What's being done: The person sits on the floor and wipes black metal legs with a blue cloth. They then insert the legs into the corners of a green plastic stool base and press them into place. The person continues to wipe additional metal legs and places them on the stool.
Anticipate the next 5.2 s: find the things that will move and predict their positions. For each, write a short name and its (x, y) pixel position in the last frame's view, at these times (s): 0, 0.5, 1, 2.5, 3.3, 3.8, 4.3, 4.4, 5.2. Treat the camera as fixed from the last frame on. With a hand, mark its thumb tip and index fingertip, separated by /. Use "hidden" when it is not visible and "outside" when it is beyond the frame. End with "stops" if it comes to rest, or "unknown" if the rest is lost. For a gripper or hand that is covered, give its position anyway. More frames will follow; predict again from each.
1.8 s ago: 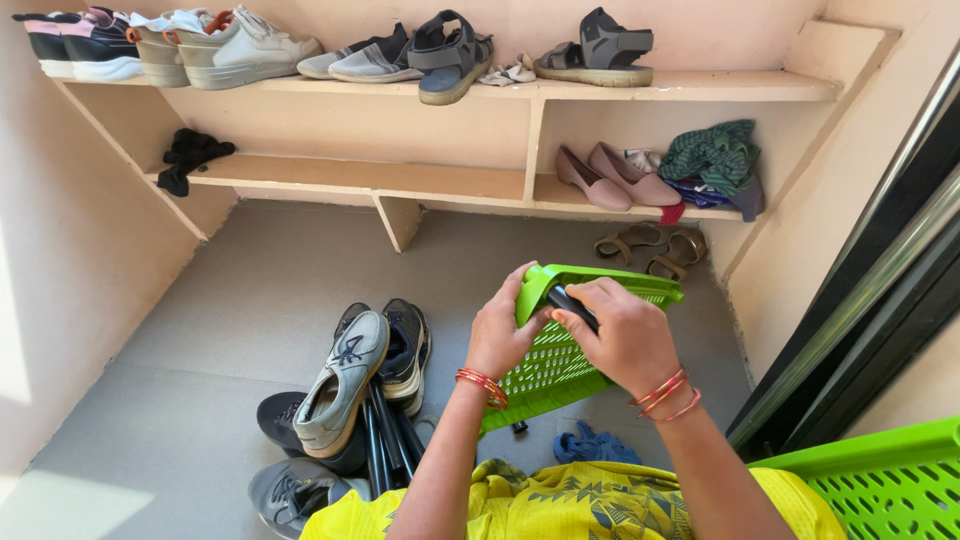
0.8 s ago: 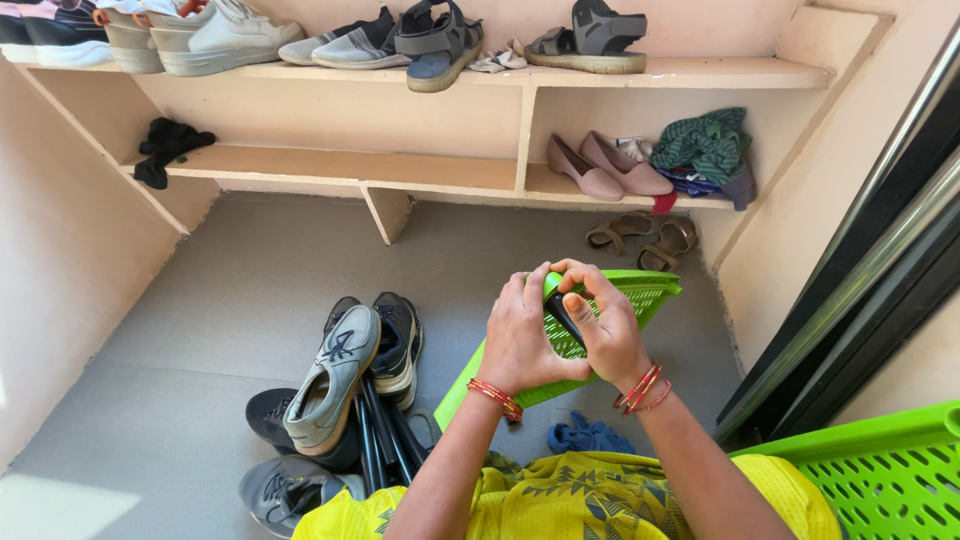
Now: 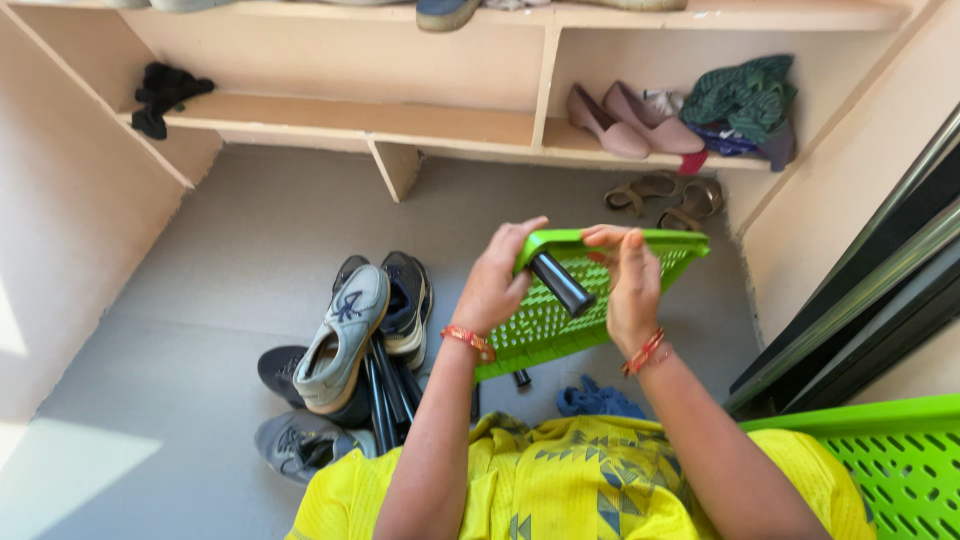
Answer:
green perforated plastic tray: (578, 307) (525, 260) (517, 260) (527, 278) (573, 287) (579, 262) (534, 273) (536, 268) (570, 262)
short black leg: (562, 283) (462, 249) (449, 244) (459, 237) (515, 257) (558, 175) (488, 179) (492, 175) (537, 162)
short black leg: (522, 380) (522, 380) (531, 361) (696, 327) (547, 402) (553, 354) (563, 314) (564, 319) (551, 347)
left hand: (522, 274)/(540, 222) (435, 247)/(433, 217) (427, 245)/(421, 218) (435, 249)/(429, 220) (505, 271)/(479, 256) (527, 315)/(527, 304) (504, 299)/(498, 291) (506, 297)/(500, 292) (520, 284)/(515, 283)
right hand: (636, 236)/(598, 244) (537, 383)/(524, 369) (547, 389)/(541, 386) (681, 294)/(688, 283) (499, 369)/(511, 346) (514, 307)/(516, 298) (558, 252)/(564, 278) (554, 258)/(567, 279) (527, 324)/(523, 330)

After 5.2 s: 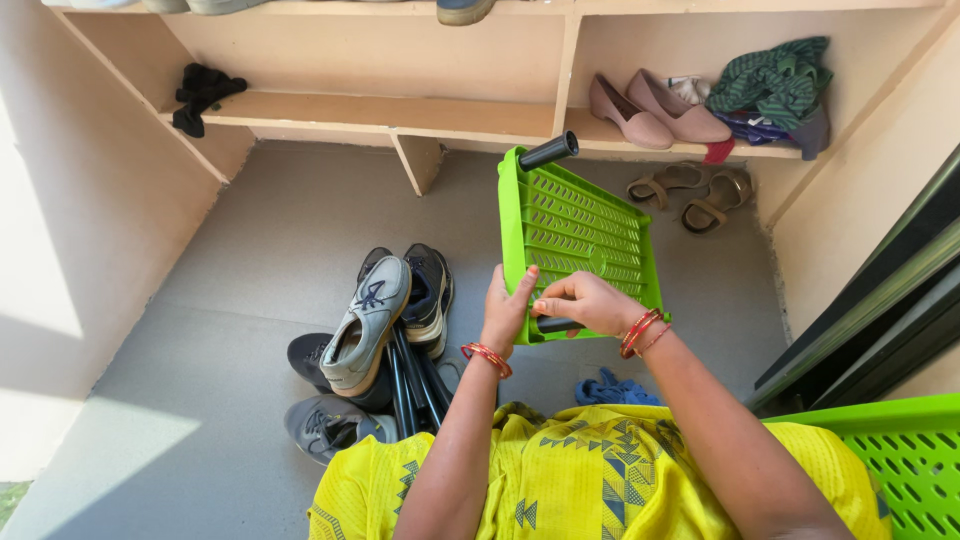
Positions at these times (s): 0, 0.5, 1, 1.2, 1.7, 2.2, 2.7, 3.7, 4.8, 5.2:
green perforated plastic tray: (582, 247) (591, 248) (589, 253) (563, 255) (554, 251) (557, 253) (557, 228) (608, 266) (569, 269) (565, 251)
short black leg: (549, 150) (568, 148) (549, 159) (510, 159) (499, 166) (497, 168) (485, 137) (425, 299) (522, 404) (496, 381)
short black leg: (558, 322) (553, 327) (513, 330) (492, 320) (485, 323) (482, 324) (486, 305) (509, 381) (617, 361) (584, 339)
short black leg: hidden hidden (488, 385) (488, 385) (490, 369) (529, 351) (575, 330) (840, 184) (549, 251) (528, 257)
left hand: (532, 269)/(528, 270) (528, 271)/(532, 272) (500, 274)/(489, 260) (474, 269)/(463, 256) (470, 274)/(460, 260) (469, 276)/(461, 261) (465, 271)/(458, 241) (440, 298)/(439, 278) (514, 252)/(502, 237) (520, 252)/(507, 239)
right hand: (538, 306)/(535, 313) (547, 301)/(548, 311) (538, 299)/(537, 317) (552, 374)/(552, 374) (503, 399)/(487, 391) (551, 376)/(562, 376) (582, 357)/(587, 351) (816, 171)/(828, 153) (536, 262)/(559, 227) (526, 273)/(538, 232)

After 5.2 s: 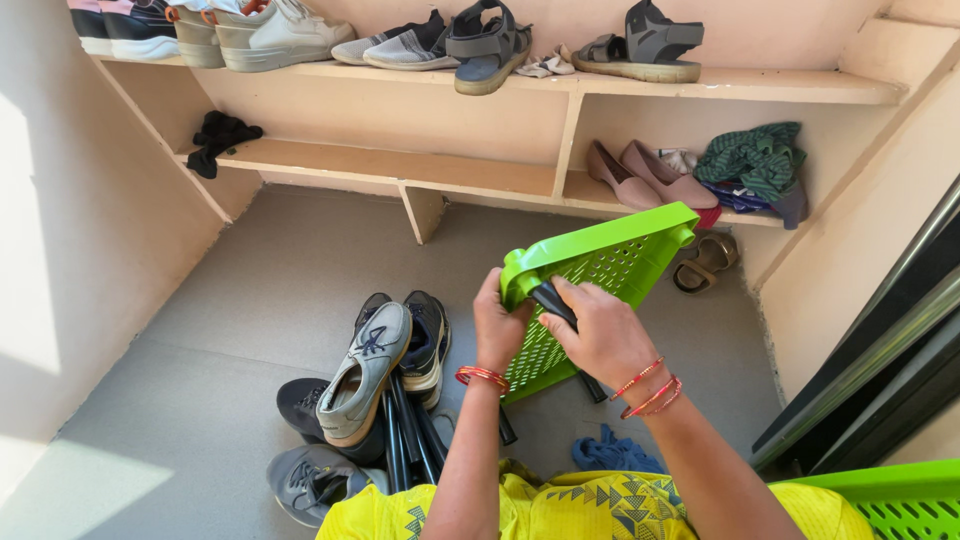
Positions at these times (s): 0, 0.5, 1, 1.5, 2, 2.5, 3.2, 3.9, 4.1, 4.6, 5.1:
green perforated plastic tray: (578, 300) (588, 297) (593, 293) (598, 291) (581, 294) (619, 298) (595, 290) (557, 273) (549, 271) (552, 258) (567, 287)
short black leg: (506, 428) (520, 441) (521, 438) (522, 434) (516, 433) (550, 461) (533, 442) (503, 380) (509, 371) (500, 354) (516, 394)
short black leg: (594, 388) (593, 382) (588, 380) (596, 379) (590, 378) (597, 381) (595, 372) (574, 342) (574, 328) (573, 322) (602, 351)
short black leg: (554, 303) (580, 301) (590, 294) (586, 298) (580, 295) (626, 328) (586, 319) (512, 292) (508, 292) (496, 285) (505, 295)
short black leg: (469, 419) (469, 419) (469, 419) (469, 419) (469, 419) (469, 419) (469, 419) (484, 413) (488, 412) (497, 408) (561, 406)
left hand: (533, 299)/(522, 285) (575, 319)/(541, 281) (616, 346)/(543, 252) (609, 348)/(544, 254) (520, 263)/(541, 254) (585, 288)/(587, 312) (582, 295)/(555, 291) (493, 262)/(492, 253) (490, 269)/(486, 257) (481, 264)/(480, 254) (493, 258)/(494, 243)
right hand: (543, 320)/(556, 280) (609, 284)/(558, 246) (610, 310)/(562, 241) (593, 296)/(582, 278) (577, 314)/(589, 287) (609, 345)/(646, 336) (570, 324)/(589, 303) (503, 448)/(484, 432) (471, 437)/(458, 422) (494, 440)/(497, 437) (564, 416)/(569, 402)

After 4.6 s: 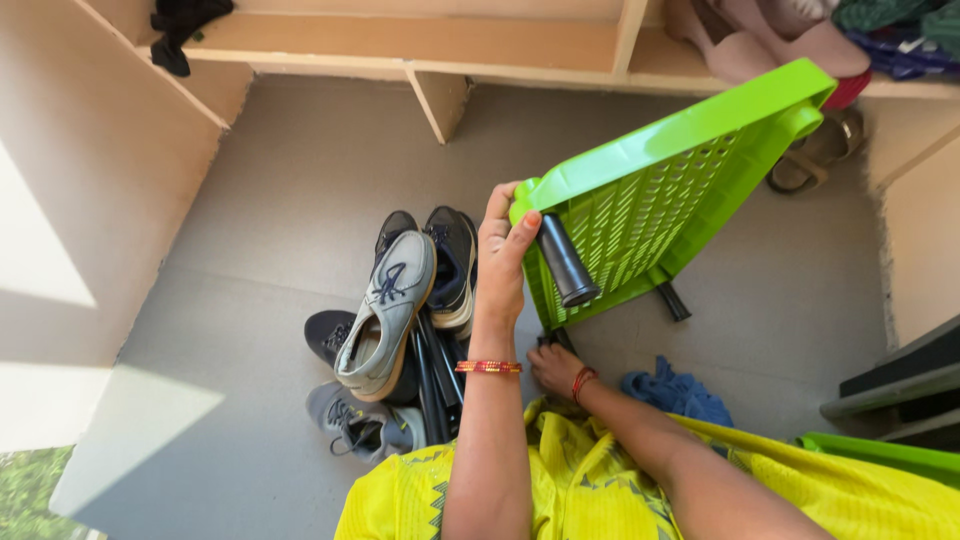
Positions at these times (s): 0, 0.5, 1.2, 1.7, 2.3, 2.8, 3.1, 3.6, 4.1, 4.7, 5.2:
green perforated plastic tray: (645, 202) (667, 250) (672, 305) (671, 303) (675, 314) (699, 327) (685, 329) (655, 332) (666, 347) stops
short black leg: (564, 341) (588, 396) (613, 455) (614, 449) (618, 443) (619, 455) (611, 469) (616, 477) (621, 485) (603, 462) hidden
short black leg: (674, 301) (716, 344) (752, 404) (751, 398) (760, 401) (769, 421) (760, 433) (767, 456) (780, 473) (757, 456) (752, 448)
short black leg: (564, 260) (572, 267) (578, 335) (561, 307) (543, 313) (560, 322) (559, 324) (534, 351) (530, 338) (527, 345) (537, 395)
short black leg: (543, 342) (623, 357) (950, 279) outside (959, 315) outside outside (930, 371) (906, 385) (888, 355) (873, 387)
left hand: (536, 214)/(534, 195) (557, 210)/(556, 182) (558, 283)/(573, 230) (733, 236)/(712, 185) (698, 217)/(709, 195) (727, 239)/(745, 216) (793, 303)/(763, 188) (870, 398)/(837, 213) (825, 396)/(848, 229) (767, 362)/(803, 213) (776, 314)/(794, 293)
right hand: (540, 374)/(543, 370) (626, 367)/(631, 348) (855, 241)/(883, 209) (862, 238)/(893, 198) (927, 233)/(867, 194) outside/(898, 209) outside/(904, 164) (933, 293)/(835, 197) (811, 392)/(884, 220) (838, 388)/(848, 232) (799, 376)/(828, 378)

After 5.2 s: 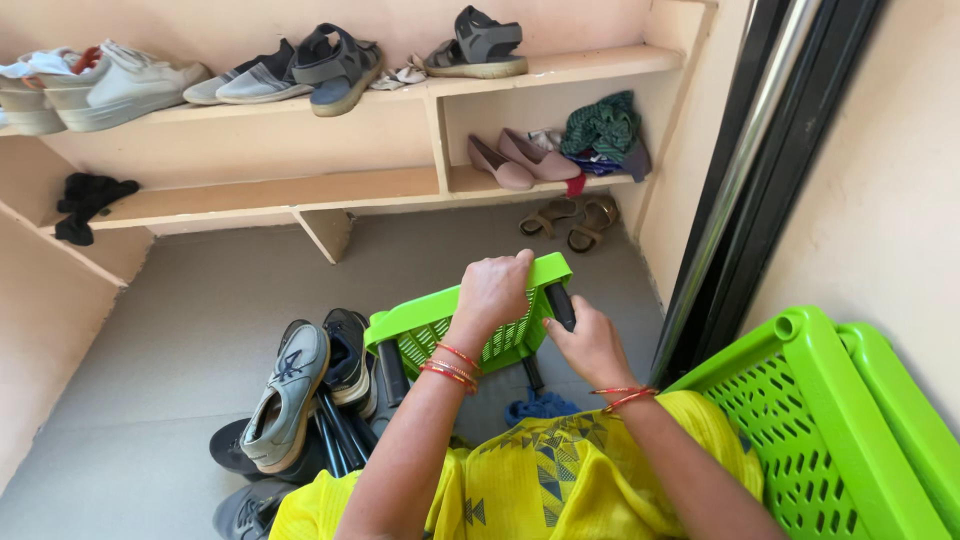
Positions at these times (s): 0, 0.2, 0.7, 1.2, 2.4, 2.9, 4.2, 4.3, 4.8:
green perforated plastic tray: (468, 322) (470, 326) (460, 329) (465, 330) (479, 298) (471, 319) (510, 338) stops
short black leg: (533, 372) (530, 369) (532, 380) (548, 390) (596, 339) (581, 368) hidden hidden hidden
short black leg: (561, 306) (570, 330) (563, 333) (566, 343) (394, 331) (355, 375) hidden hidden hidden
left hand: (518, 287)/(520, 272) (533, 301)/(527, 282) (533, 306)/(526, 289) (540, 320)/(538, 295) (352, 265)/(383, 261) (356, 308)/(370, 302) (417, 355)/(399, 343) (417, 359)/(396, 347) (416, 354)/(392, 324)
right hand: (547, 322)/(565, 321) (546, 316)/(552, 325) (539, 324)/(546, 337) (541, 341)/(553, 358) (498, 292)/(490, 280) (588, 323)/(597, 326) (591, 345)/(614, 331) (592, 347)/(615, 333) (595, 341)/(606, 304)

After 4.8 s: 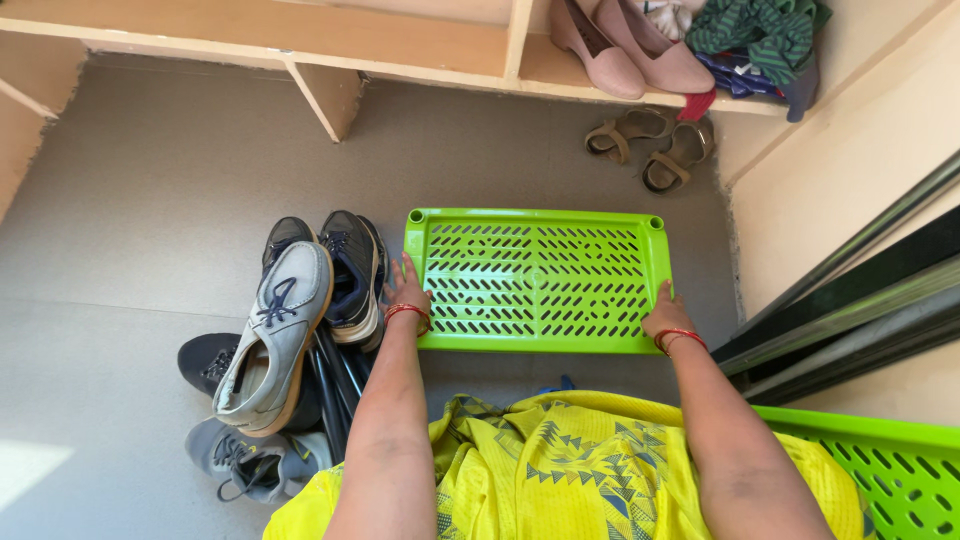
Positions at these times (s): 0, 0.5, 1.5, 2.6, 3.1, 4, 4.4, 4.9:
blue cloth: (558, 386) (558, 386) (558, 386) (546, 387) (506, 357) (652, 362) (642, 344) (570, 323)
long black tube: hidden hidden hidden (324, 344) (475, 298) (595, 330) (555, 324) (515, 349)
left hand: (427, 297)/(401, 255) (428, 329)/(404, 254) (463, 351)/(485, 318) (336, 369)/(316, 346) (475, 335)/(482, 322) (581, 375)/(567, 345) (591, 367)/(578, 353) (561, 365)/(553, 337)
right hand: (647, 321)/(670, 278) (642, 344)/(667, 281) (585, 367)/(576, 351) (574, 397)/(570, 394) (524, 398)/(517, 377) (677, 330)/(709, 308) (725, 314)/(716, 283) (563, 381)/(569, 323)

